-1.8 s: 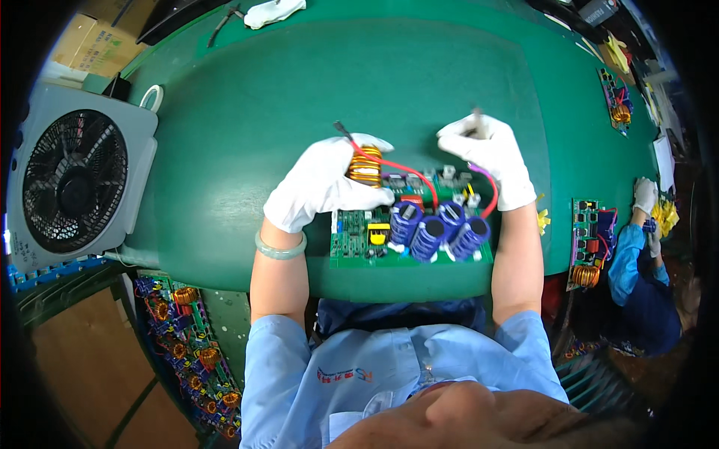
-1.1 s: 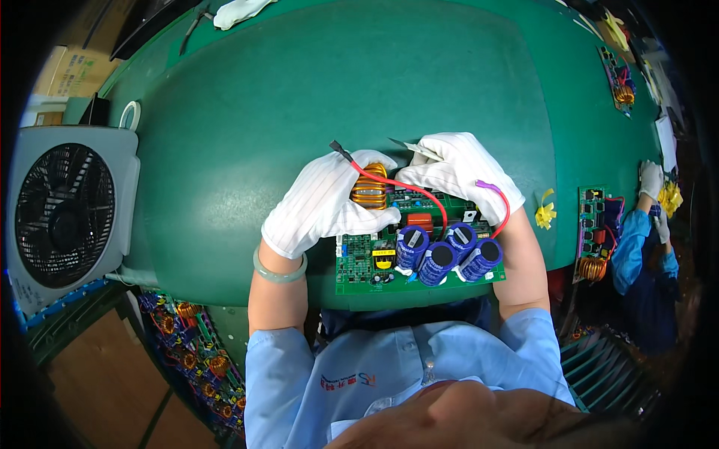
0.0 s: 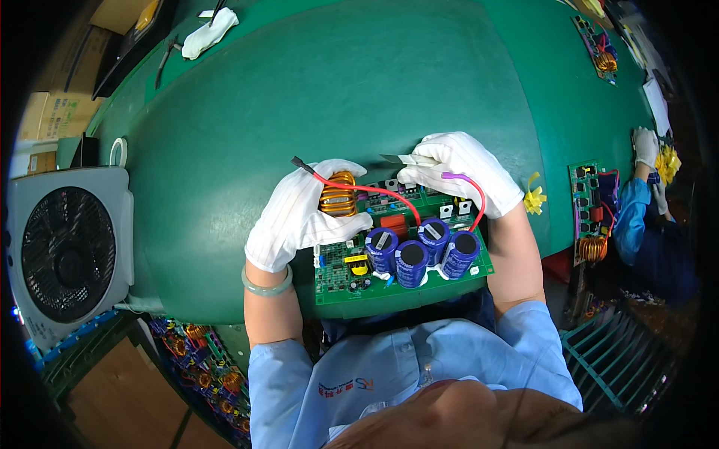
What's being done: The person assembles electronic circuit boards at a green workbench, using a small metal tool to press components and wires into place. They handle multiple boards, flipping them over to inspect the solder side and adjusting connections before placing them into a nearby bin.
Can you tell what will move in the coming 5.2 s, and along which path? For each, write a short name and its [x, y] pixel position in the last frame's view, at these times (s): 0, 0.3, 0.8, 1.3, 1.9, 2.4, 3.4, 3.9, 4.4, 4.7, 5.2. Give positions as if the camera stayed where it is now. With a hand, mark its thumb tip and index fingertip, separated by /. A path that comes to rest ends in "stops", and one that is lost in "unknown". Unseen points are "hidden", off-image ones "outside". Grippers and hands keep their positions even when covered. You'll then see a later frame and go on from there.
green circuit board with copper coil and blue capacitors: [400, 238] [400, 237] [400, 237] [397, 239] [396, 245] [388, 242] [357, 220] [373, 223] [371, 219] [401, 174] [398, 179]
small flat metal blade tool: [407, 159] [432, 154] [429, 144] [386, 162] [397, 155] [405, 202] [417, 148] [421, 166] [424, 158] [486, 101] [460, 161]
left hand: [365, 222]/[353, 174] [356, 222]/[351, 175] [348, 220]/[353, 174] [371, 223]/[351, 173] [360, 229]/[350, 179] [347, 225]/[337, 178] [327, 204]/[314, 161] [332, 207]/[328, 164] [337, 197]/[326, 152] [366, 183]/[344, 128] [334, 161]/[346, 133]
right hand: [408, 178]/[426, 169] [443, 167]/[447, 163] [433, 168]/[455, 162] [377, 184]/[405, 169] [395, 181]/[419, 168] [414, 227]/[417, 201] [416, 178]/[420, 163] [420, 193]/[437, 182] [410, 176]/[422, 168] [461, 106]/[451, 101] [458, 183]/[444, 147]

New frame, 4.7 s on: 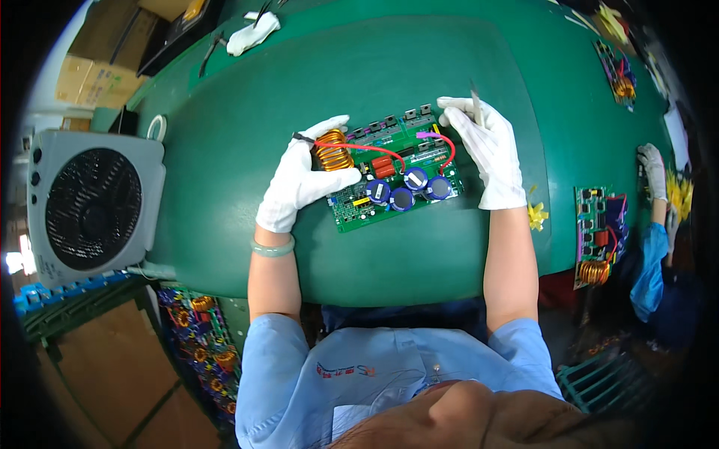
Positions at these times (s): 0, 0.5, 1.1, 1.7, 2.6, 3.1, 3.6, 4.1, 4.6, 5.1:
green circuit board with copper coil and blue capacitors: [389, 168] [385, 171] [388, 176] [371, 167] [349, 156] [352, 157] [364, 163] [372, 164] stops
small flat metal blade tool: [476, 106] [443, 159] [458, 171] [422, 156] hidden hidden hidden [455, 131] [420, 126] [421, 121]
left hand: [356, 173]/[344, 124] [331, 151]/[345, 128] [322, 158]/[341, 128] [308, 154]/[317, 132] [282, 146]/[286, 120] [290, 145]/[292, 121] [293, 140]/[295, 122] [329, 167]/[324, 124] [324, 176]/[313, 132] [317, 172]/[310, 128]
right hand: [450, 109]/[443, 106] [439, 179]/[430, 146] [444, 217]/[435, 165] [411, 203]/[395, 156] [385, 190]/[379, 154] [384, 183]/[375, 150] [405, 176]/[389, 143] [428, 150]/[427, 141] [416, 142]/[439, 145] [416, 137]/[445, 144]

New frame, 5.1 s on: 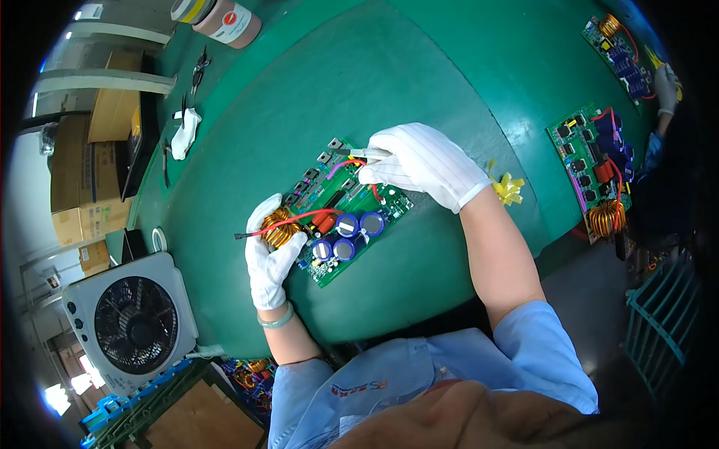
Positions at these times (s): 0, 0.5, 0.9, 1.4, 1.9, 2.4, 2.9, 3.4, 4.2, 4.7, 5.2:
green circuit board with copper coil and blue capacitors: [338, 213] [341, 213] [336, 213] [336, 212] [335, 212] [336, 211] [338, 210] [330, 222] stops
small flat metal blade tool: [362, 153] [348, 168] [354, 149] [359, 146] [349, 152] [348, 151] [353, 126] [387, 163] [391, 175] [391, 177] [415, 172]
left hand: [299, 237]/[275, 202] [301, 233]/[276, 201] [299, 234]/[274, 202] [297, 234]/[273, 200] [298, 238]/[271, 204] [293, 236]/[269, 201] [299, 234]/[271, 200] [278, 231]/[279, 217] [275, 225]/[282, 217] [278, 223]/[281, 207] [270, 223]/[281, 212]
right hand: [363, 173]/[397, 161] [353, 195]/[388, 178] [362, 173]/[374, 158] [371, 167]/[380, 157] [370, 168]/[375, 163] [368, 170]/[375, 164] [362, 155]/[363, 145] [380, 193]/[371, 178] [397, 214]/[381, 185] [397, 213]/[379, 187] [424, 216]/[401, 182]

